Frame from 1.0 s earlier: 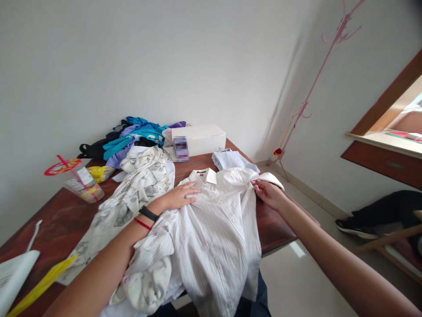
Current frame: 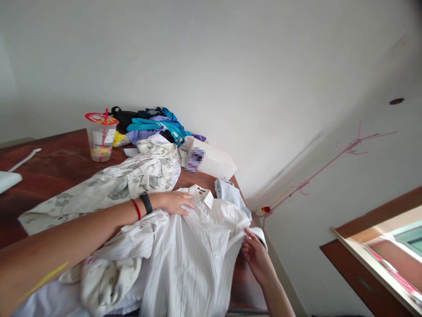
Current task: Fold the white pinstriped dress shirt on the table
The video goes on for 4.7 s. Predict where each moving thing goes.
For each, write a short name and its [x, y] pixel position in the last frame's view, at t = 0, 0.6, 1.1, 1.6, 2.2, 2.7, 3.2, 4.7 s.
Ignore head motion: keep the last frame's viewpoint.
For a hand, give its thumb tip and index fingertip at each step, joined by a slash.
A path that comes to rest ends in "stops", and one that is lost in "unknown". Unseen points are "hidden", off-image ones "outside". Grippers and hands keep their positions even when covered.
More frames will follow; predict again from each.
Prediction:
white pinstriped dress shirt: [194, 247] [199, 253] [200, 254] [200, 254] [197, 255] [196, 260] stops
left hand: [188, 216]/[195, 209] [188, 215]/[195, 210] [188, 216]/[195, 210] [187, 216]/[194, 210] [193, 179]/[196, 191] [196, 206]/[196, 206] [196, 209]/[196, 206] [190, 233]/[189, 223]
right hand: [246, 237]/[246, 230] [278, 242]/[282, 240] [284, 251]/[292, 253] unknown

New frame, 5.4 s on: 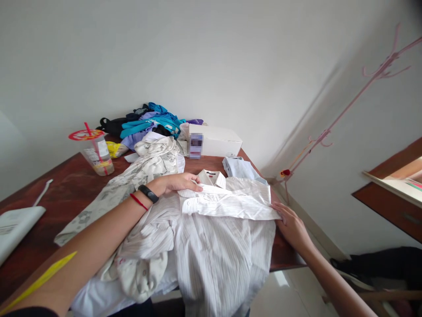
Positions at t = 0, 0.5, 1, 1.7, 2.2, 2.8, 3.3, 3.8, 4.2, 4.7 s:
left hand: [205, 192]/[202, 189] [210, 182]/[215, 175] unknown
right hand: [277, 217]/[270, 207] [220, 233]/[215, 214] [252, 206]/[254, 192] [256, 208]/[259, 196] [257, 206]/[261, 193] [267, 226]/[263, 220] [277, 207]/[275, 214] [266, 194]/[263, 191] [268, 192]/[267, 193] [252, 203]/[250, 190]

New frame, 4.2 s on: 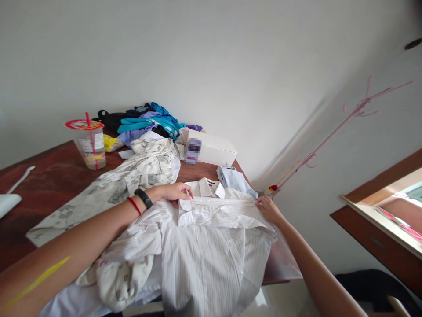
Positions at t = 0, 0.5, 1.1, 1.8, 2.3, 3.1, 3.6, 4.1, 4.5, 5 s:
left hand: [194, 202]/[193, 200] [189, 194]/[192, 197] [189, 200]/[195, 198] [195, 200]/[197, 202] [197, 197]/[199, 201] [198, 190]/[199, 194] [196, 192]/[198, 196] [196, 195]/[197, 200] [196, 191]/[196, 198] [195, 191]/[195, 198]
right hand: [258, 204]/[256, 205] [241, 213]/[241, 200] [233, 206]/[232, 195] [200, 201]/[199, 206] [200, 202]/[196, 203] [197, 216]/[195, 194] [197, 214]/[194, 196] [198, 213]/[192, 202] [198, 213]/[195, 193] [198, 213]/[195, 192]

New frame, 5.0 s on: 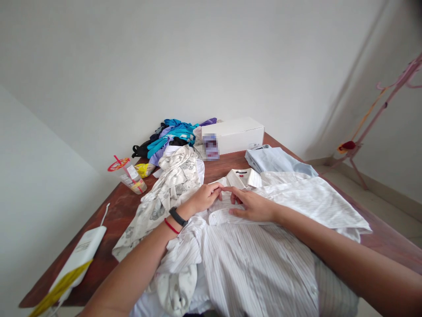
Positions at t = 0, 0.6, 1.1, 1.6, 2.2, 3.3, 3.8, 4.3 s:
white pinstriped dress shirt: [259, 238] [258, 238] [256, 238] [255, 237] [254, 237] [252, 235] [255, 234] [250, 236]
left hand: [221, 190]/[225, 196] [221, 191]/[228, 194] [220, 193]/[229, 195] [220, 193]/[228, 196] [219, 194]/[227, 198] [192, 197]/[196, 191] [217, 183]/[220, 178] [219, 245]/[252, 227]
right hand: [231, 212]/[221, 190] [232, 212]/[222, 191] [232, 213]/[222, 193] [231, 213]/[222, 195] [231, 213]/[223, 197] [230, 213]/[224, 204] [230, 213]/[225, 205] unknown

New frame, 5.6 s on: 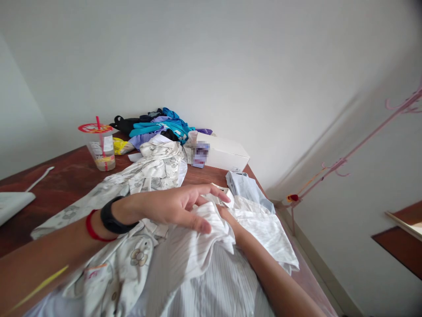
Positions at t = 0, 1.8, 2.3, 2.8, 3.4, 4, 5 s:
left hand: [214, 231]/[229, 202] [218, 218]/[227, 193] [199, 193]/[198, 202] [193, 199]/[195, 202] [190, 200]/[190, 199] [185, 191]/[169, 190] [186, 190]/[175, 190]

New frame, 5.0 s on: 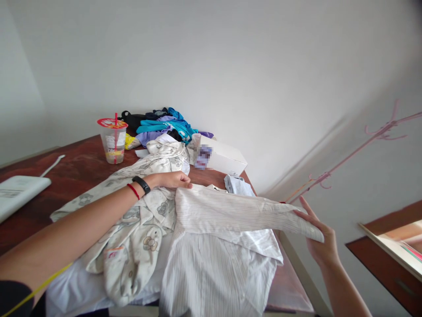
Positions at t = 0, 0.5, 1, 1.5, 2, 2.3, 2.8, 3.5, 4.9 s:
left hand: [193, 188]/[181, 188] [189, 195]/[185, 191] [201, 222]/[209, 195] [181, 228]/[195, 220] [200, 234]/[191, 222] [211, 233]/[217, 220] [210, 244]/[211, 209] stops
right hand: [296, 220]/[291, 212] [282, 239]/[281, 223] [279, 230]/[275, 229] [272, 229]/[271, 233] [269, 230]/[272, 230] [242, 233]/[237, 227] [229, 234]/[228, 217] [242, 230]/[240, 222] [275, 297]/[262, 291]

